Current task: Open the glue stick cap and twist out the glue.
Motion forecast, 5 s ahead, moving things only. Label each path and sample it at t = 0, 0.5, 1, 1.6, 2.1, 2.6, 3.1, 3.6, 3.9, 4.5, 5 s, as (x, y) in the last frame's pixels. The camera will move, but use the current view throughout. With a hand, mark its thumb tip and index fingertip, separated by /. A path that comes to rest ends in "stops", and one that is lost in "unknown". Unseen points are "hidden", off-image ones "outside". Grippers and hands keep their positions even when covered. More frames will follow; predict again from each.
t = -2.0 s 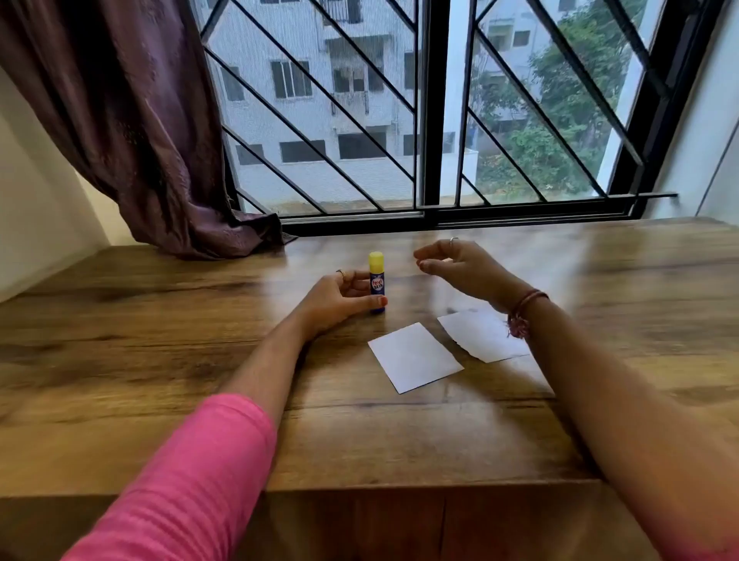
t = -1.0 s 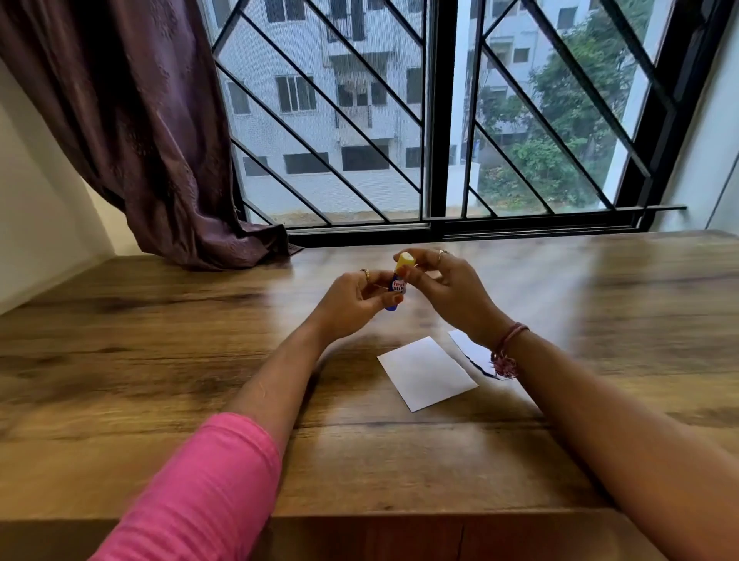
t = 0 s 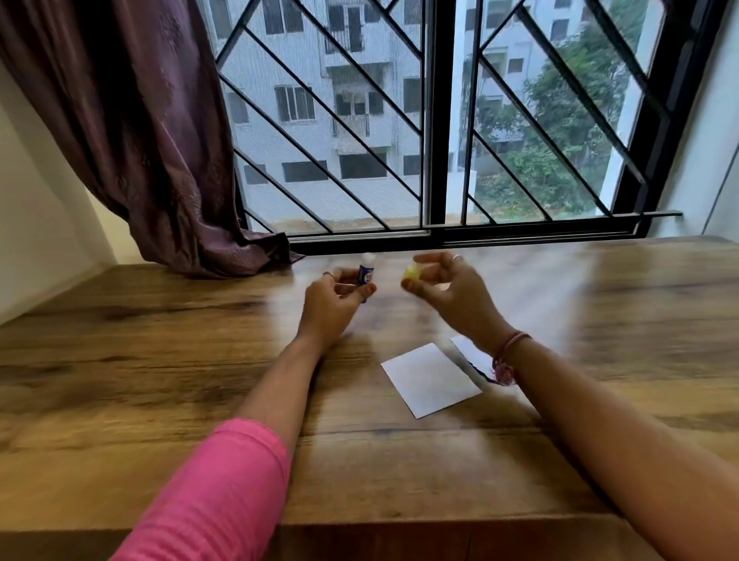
blue glue stick: (365, 276) (350, 263) (386, 258) (388, 259) (406, 269) (392, 264) (389, 262) (400, 269) (393, 264) (390, 263) (404, 267)
yellow glue stick cap: (412, 275) (393, 323) stops
left hand: (373, 286)/(363, 277) (360, 267)/(348, 262) (398, 265)/(390, 260) (399, 269)/(397, 262) (412, 281)/(410, 270) (402, 272)/(400, 263) (401, 272)/(400, 265) (408, 278)/(405, 268) (403, 272)/(398, 264) (402, 272)/(399, 261) (408, 279)/(407, 267)
right hand: (404, 283)/(413, 264) (394, 325)/(392, 301) (388, 289)/(396, 278) (402, 282)/(392, 289) (417, 278)/(418, 307) (412, 280)/(400, 277) (416, 275)/(398, 277) (423, 272)/(400, 305) (409, 281)/(403, 278) (416, 274)/(405, 285) (422, 273)/(431, 306)

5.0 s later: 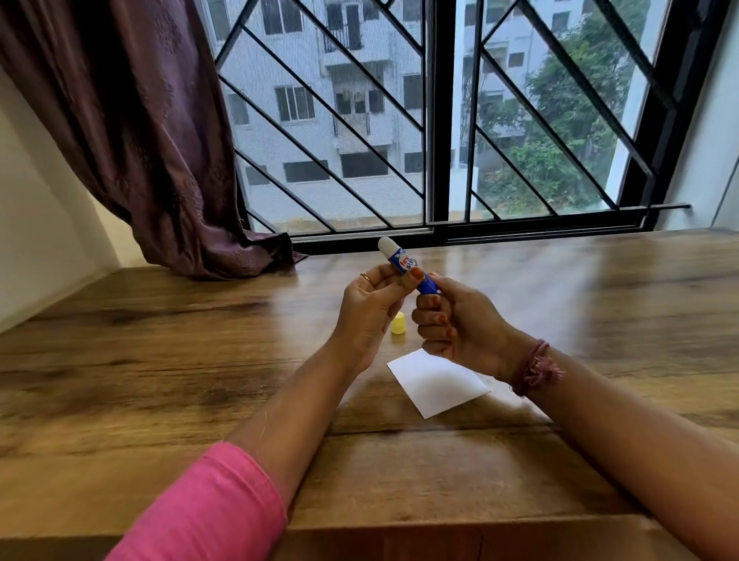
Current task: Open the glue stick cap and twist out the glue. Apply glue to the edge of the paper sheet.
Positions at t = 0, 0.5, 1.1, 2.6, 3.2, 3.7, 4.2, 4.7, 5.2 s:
blue glue stick: (409, 265) (397, 262) (394, 261) (487, 328) (472, 362) (447, 367) (439, 385) stops
white square paper sheet: (436, 381) (436, 381) (436, 381) (456, 407) (473, 430) (467, 434) stops
left hand: (413, 278)/(412, 265) (405, 274)/(405, 262) (405, 274)/(404, 266) (438, 363)/(427, 364) (431, 385)/(412, 374) (427, 390)/(404, 377) stops
right hand: (427, 271)/(437, 305) (417, 273)/(400, 281) (421, 276)/(395, 287) (471, 317)/(468, 331) (452, 362)/(452, 371) (433, 375)/(434, 375) (420, 398)/(426, 397) (422, 394)/(424, 394) (422, 397)/(428, 399)

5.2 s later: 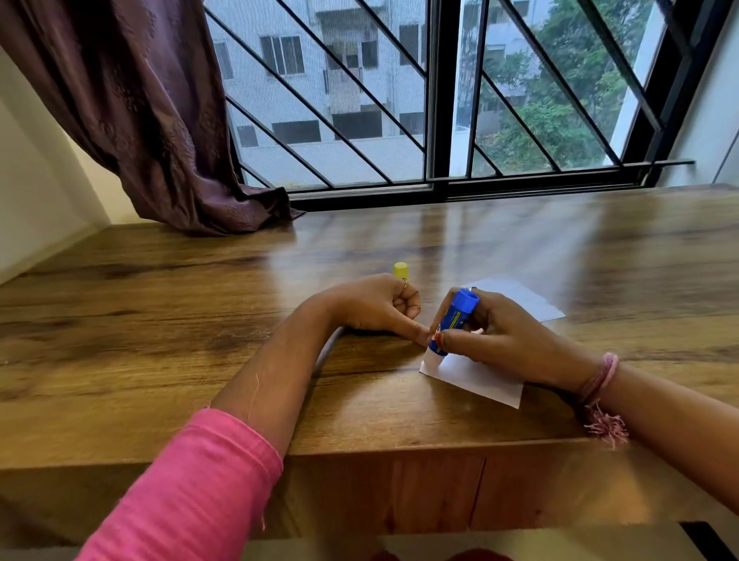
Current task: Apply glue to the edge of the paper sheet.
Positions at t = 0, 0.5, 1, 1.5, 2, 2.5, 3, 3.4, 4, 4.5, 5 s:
blue glue stick: (450, 324) (448, 321) (450, 313) (480, 282) (463, 307) (458, 309) (461, 306) (459, 308) (466, 298) stops
left hand: (432, 334)/(411, 319) (428, 332)/(409, 319) (433, 326)/(411, 315) (439, 328)/(412, 314) (437, 331)/(412, 311) (424, 300)/(410, 308) (482, 423)/(467, 363) (486, 418)/(469, 365) (484, 414)/(472, 359) (481, 412)/(470, 359) (479, 411)/(469, 359)
right hand: (430, 335)/(435, 339) (426, 334)/(431, 339) (434, 322)/(433, 332) (464, 286)/(460, 291) (450, 306)/(456, 315) (445, 309)/(455, 322) (447, 304)/(461, 314) (445, 307)/(457, 314) (449, 299)/(465, 307) (453, 292)/(466, 300) (455, 292)/(465, 301)

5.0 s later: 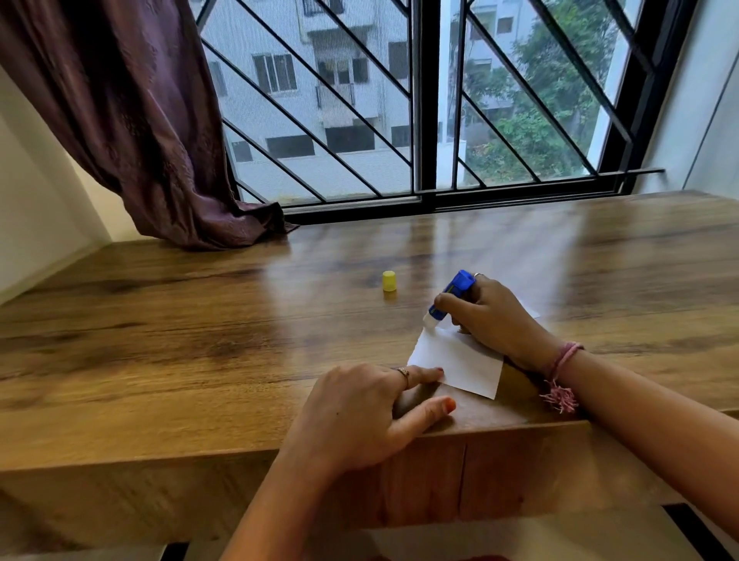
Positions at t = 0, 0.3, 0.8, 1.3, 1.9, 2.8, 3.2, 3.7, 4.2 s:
blue glue stick: (448, 298) (476, 277) (481, 307) (495, 287) (469, 302) (471, 308) (475, 315) (476, 317) (477, 324)
white square paper sheet: (457, 359) (456, 358) (445, 354) (422, 348) stops
left hand: (454, 400)/(448, 356) (451, 399)/(444, 352) (435, 360)/(420, 345) (406, 357)/(398, 335) (393, 346)/(398, 334) stops
right hand: (437, 297)/(448, 305) (467, 273)/(461, 282) (470, 298)/(461, 306) (488, 289)/(480, 287) (459, 298)/(463, 303) (460, 308)/(464, 311) (464, 314)/(469, 318) (467, 317)/(468, 323) (469, 324)/(466, 331)

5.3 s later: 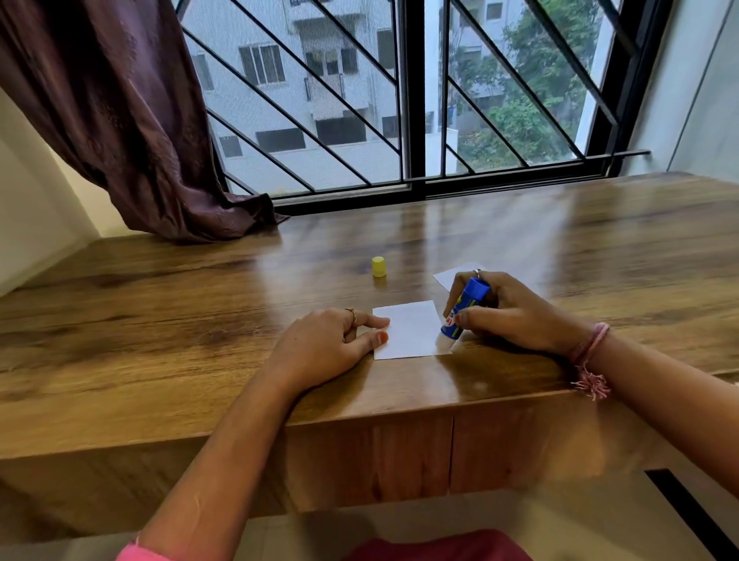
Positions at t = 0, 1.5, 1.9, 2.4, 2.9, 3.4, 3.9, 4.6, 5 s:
blue glue stick: (463, 310) (489, 270) (502, 290) (464, 297) (453, 308) (457, 305) (442, 311) (435, 311) (422, 320)
right hand: (449, 316)/(451, 316) (479, 272)/(474, 278) (492, 286)/(479, 290) (452, 299)/(448, 304) (436, 311)/(443, 315) (442, 304)/(448, 310) (426, 317)/(431, 319) (421, 310)/(430, 320) (411, 323)/(421, 339)

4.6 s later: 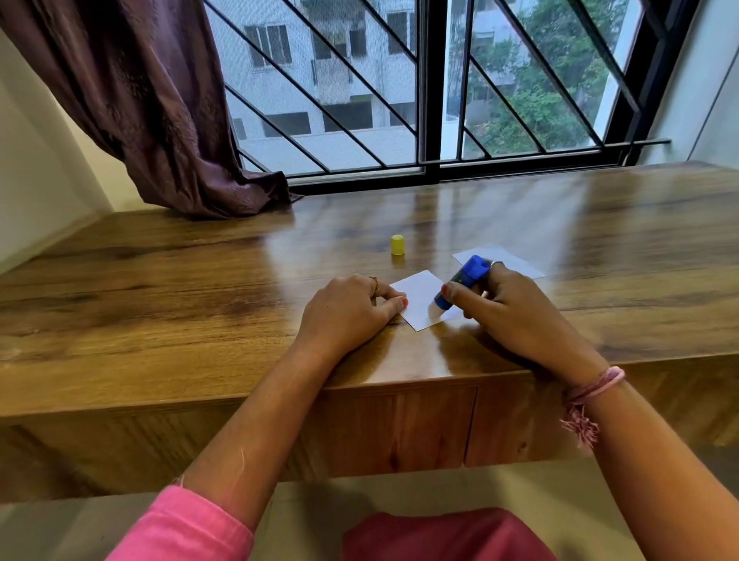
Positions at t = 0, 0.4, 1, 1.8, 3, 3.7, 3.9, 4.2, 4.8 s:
blue glue stick: (460, 286) (447, 294) (445, 296) (519, 251) (514, 257) (496, 264) (493, 269) (487, 272) (484, 275)
left hand: (406, 292)/(400, 289) (404, 292)/(402, 290) (405, 292)/(401, 290) (383, 253)/(385, 256) (411, 268)/(422, 283) (400, 298)/(437, 303) (400, 294)/(437, 304) stops
right hand: (446, 284)/(453, 295) (437, 296)/(445, 313) (433, 298)/(438, 306) (511, 242)/(509, 254) (507, 250)/(501, 259) (482, 263)/(481, 266) (480, 265)/(482, 267) (475, 271)/(475, 271) (473, 275)/(472, 277)

